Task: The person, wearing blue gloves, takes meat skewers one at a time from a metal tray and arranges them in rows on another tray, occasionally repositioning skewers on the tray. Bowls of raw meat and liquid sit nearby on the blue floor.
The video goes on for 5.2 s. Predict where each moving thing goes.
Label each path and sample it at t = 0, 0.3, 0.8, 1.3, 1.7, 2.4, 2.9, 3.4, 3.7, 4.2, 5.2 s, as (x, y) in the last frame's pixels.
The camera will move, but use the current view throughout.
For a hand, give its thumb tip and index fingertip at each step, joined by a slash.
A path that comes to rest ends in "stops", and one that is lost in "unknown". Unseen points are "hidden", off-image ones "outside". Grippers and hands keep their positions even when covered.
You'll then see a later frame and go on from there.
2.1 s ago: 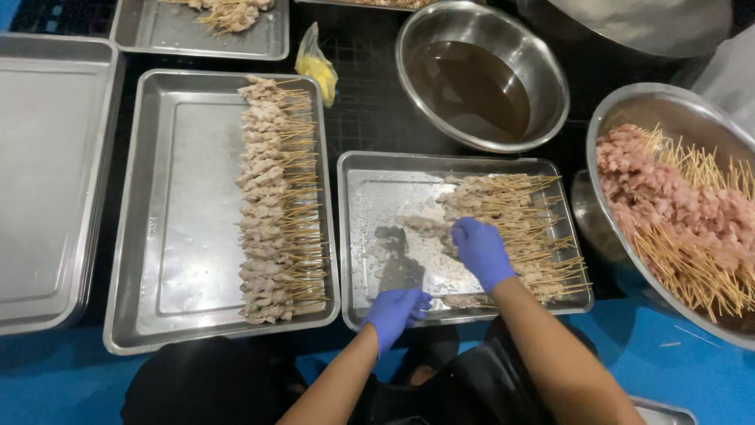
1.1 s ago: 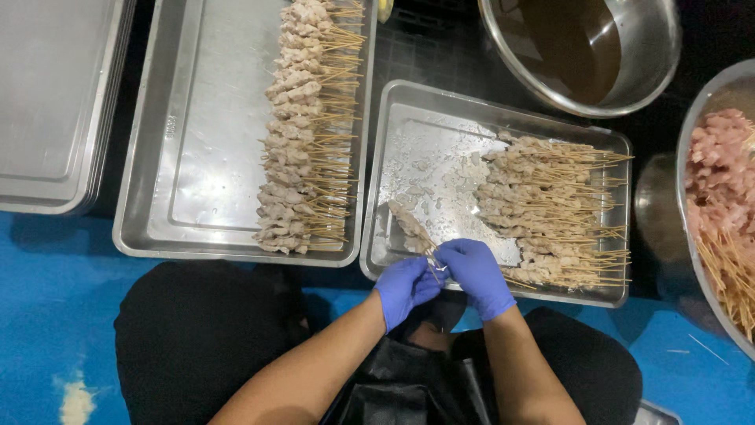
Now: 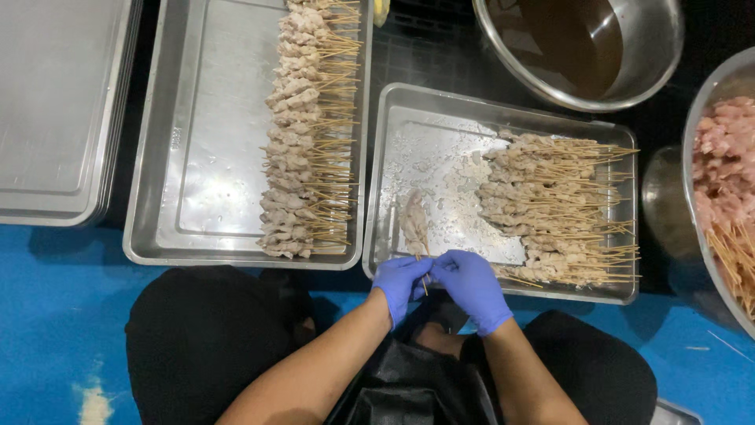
bunch of pale meat skewers: (414, 227) (411, 217) (397, 223) (408, 202) (416, 205) (395, 193) (418, 197) (435, 195) (436, 192) (412, 197) (429, 191)
left hand: (427, 262)/(429, 265) (426, 256)/(428, 262) (409, 251)/(417, 254) (409, 248)/(407, 260) (405, 241)/(405, 254) (387, 223)/(389, 229) (405, 234)/(411, 241) (409, 244)/(409, 255) (412, 243)/(412, 253) (399, 235)/(404, 241) (407, 239)/(412, 245)
right hand: (435, 268)/(435, 268) (436, 263)/(436, 263) (421, 251)/(420, 247) (413, 242)/(410, 236) (424, 239)/(423, 241) (467, 230)/(469, 232) (416, 238)/(411, 236) (423, 234)/(420, 232) (423, 233)/(422, 231) (404, 246)/(405, 242) (422, 236)/(416, 228)

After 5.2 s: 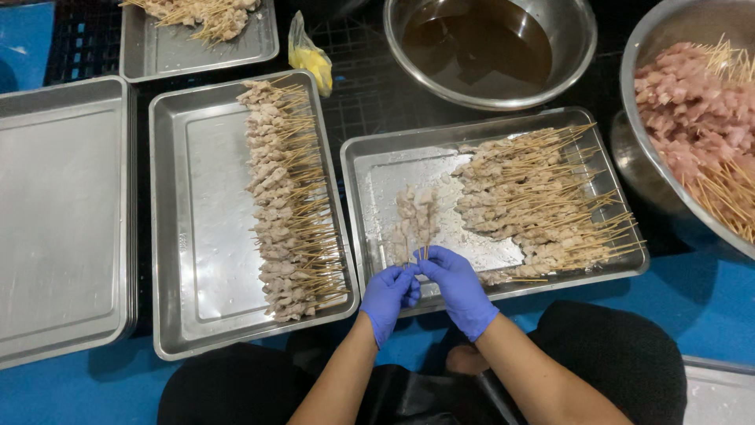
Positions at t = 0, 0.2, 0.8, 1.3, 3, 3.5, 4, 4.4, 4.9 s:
bunch of pale meat skewers: (415, 220) (413, 219) (409, 222) (420, 216) (275, 86) (270, 89) stops
left hand: (411, 270)/(419, 275) (411, 268)/(417, 275) (414, 274)/(422, 280) (409, 266)/(419, 267) (467, 267)/(464, 264) (464, 270)/(466, 272) (469, 279)/(473, 283) (447, 288)/(446, 278) (378, 295)/(374, 279)
right hand: (422, 264)/(416, 258) (420, 263)/(414, 257) (418, 268)/(412, 262) (422, 259)/(417, 253) (316, 88)/(314, 89) (321, 75)/(306, 70) (442, 131)/(445, 118) (556, 201)/(557, 192) (526, 195)/(513, 186)

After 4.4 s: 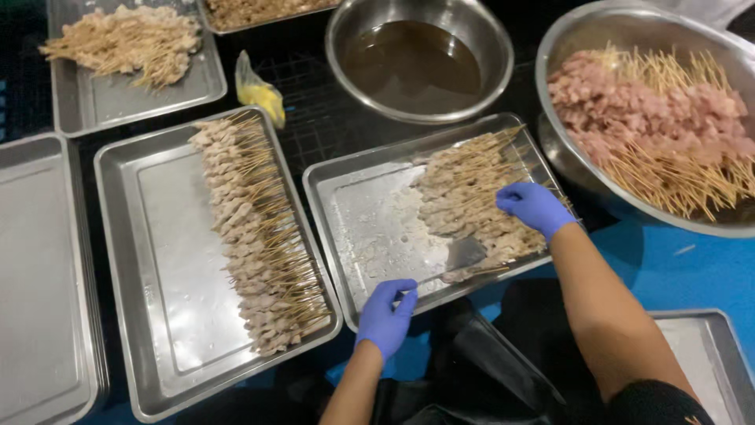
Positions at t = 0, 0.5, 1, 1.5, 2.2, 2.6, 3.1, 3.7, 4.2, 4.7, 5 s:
bunch of pale meat skewers: hidden (442, 210) (444, 209) (427, 211) (379, 283) (378, 283) (383, 280) (378, 244) (372, 243) (371, 235) (379, 228)
left hand: (413, 294)/(411, 285) (349, 311)/(343, 296) (354, 299)/(355, 281) (394, 299)/(396, 297) (403, 298)/(418, 301) (409, 305)/(419, 309) (415, 306)/(420, 311) (396, 283)/(401, 288) (389, 274)/(397, 267) (390, 270)/(395, 266) (386, 271)/(391, 263)
right hand: (496, 199)/(496, 191) (470, 197)/(458, 191) (469, 193)/(467, 190) (450, 206)/(451, 202) (399, 302)/(403, 300) (401, 298)/(404, 293) (400, 299)/(410, 300) (412, 262)/(412, 267) (400, 276)/(399, 275) (403, 278)/(402, 275) (416, 269)/(417, 268)

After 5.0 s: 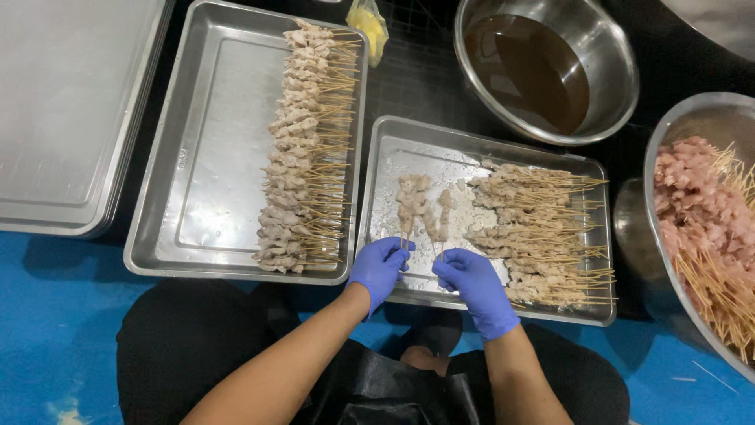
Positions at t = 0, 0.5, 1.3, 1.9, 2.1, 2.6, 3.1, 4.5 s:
bunch of pale meat skewers: (421, 210) (431, 211) (442, 224) (437, 216) (434, 220) (436, 226) (433, 218) (423, 178)
left hand: (407, 253)/(415, 249) (412, 258)/(420, 253) (419, 268)/(422, 267) (407, 257)/(409, 254) (411, 263)/(415, 260) (414, 266)/(414, 263) (413, 266)/(417, 261) (439, 269)/(429, 253)
right hand: (437, 266)/(437, 265) (432, 259)/(427, 256) (422, 261)/(418, 263) (445, 257)/(441, 260) (426, 261)/(422, 258) (419, 263)/(417, 259) (437, 254)/(430, 256) (436, 214)/(431, 209)

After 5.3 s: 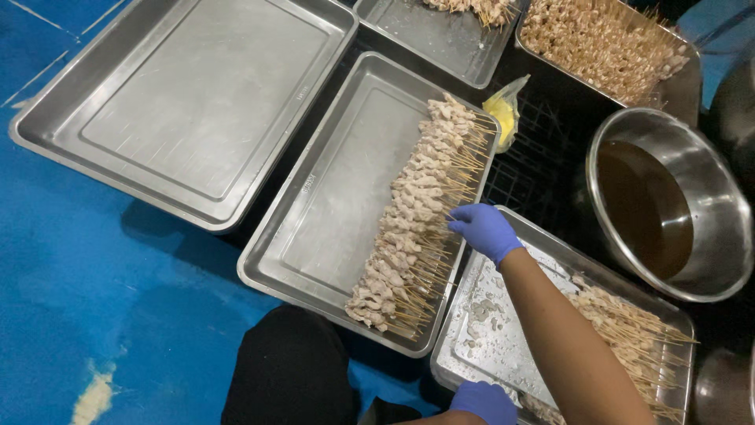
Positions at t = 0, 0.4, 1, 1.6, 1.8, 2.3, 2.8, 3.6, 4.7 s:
small bunch of pale meat skewers: outside outside outside outside (547, 424) outside (544, 405) (502, 329) (539, 354)
left hand: (506, 415)/(499, 411) outside/(493, 417) outside/(477, 418) outside/(467, 415) outside/(467, 414) outside/(466, 412) (453, 410)/(446, 396) (439, 323)/(440, 321) (473, 359)/(474, 350)
right hand: (450, 227)/(452, 217) (457, 221)/(459, 209) (605, 386)/(606, 367) outside/(543, 423) (542, 424)/(540, 421) outside (521, 399)/(519, 392) (463, 345)/(462, 330) (504, 370)/(497, 363)

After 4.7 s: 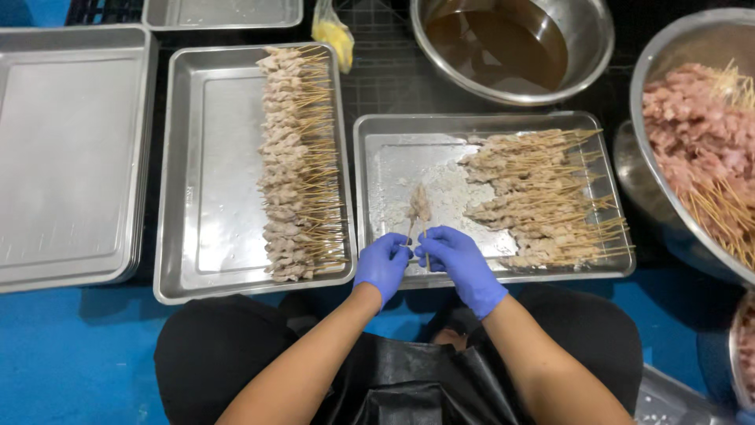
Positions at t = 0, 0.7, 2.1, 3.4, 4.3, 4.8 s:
thick bunch of pale meat skewers: (505, 213) (505, 213) (505, 213) (511, 215) (447, 260) (450, 258)
left hand: (404, 250)/(405, 243) (422, 253)/(424, 246) (431, 302)/(436, 294) (433, 284)/(439, 279) (441, 289)/(448, 302) (456, 275)/(444, 277)
right hand: (427, 243)/(423, 241) (423, 246)/(421, 240) (406, 242)/(411, 236) (544, 210)/(537, 194) (470, 283)/(472, 272) (490, 268)/(490, 277)

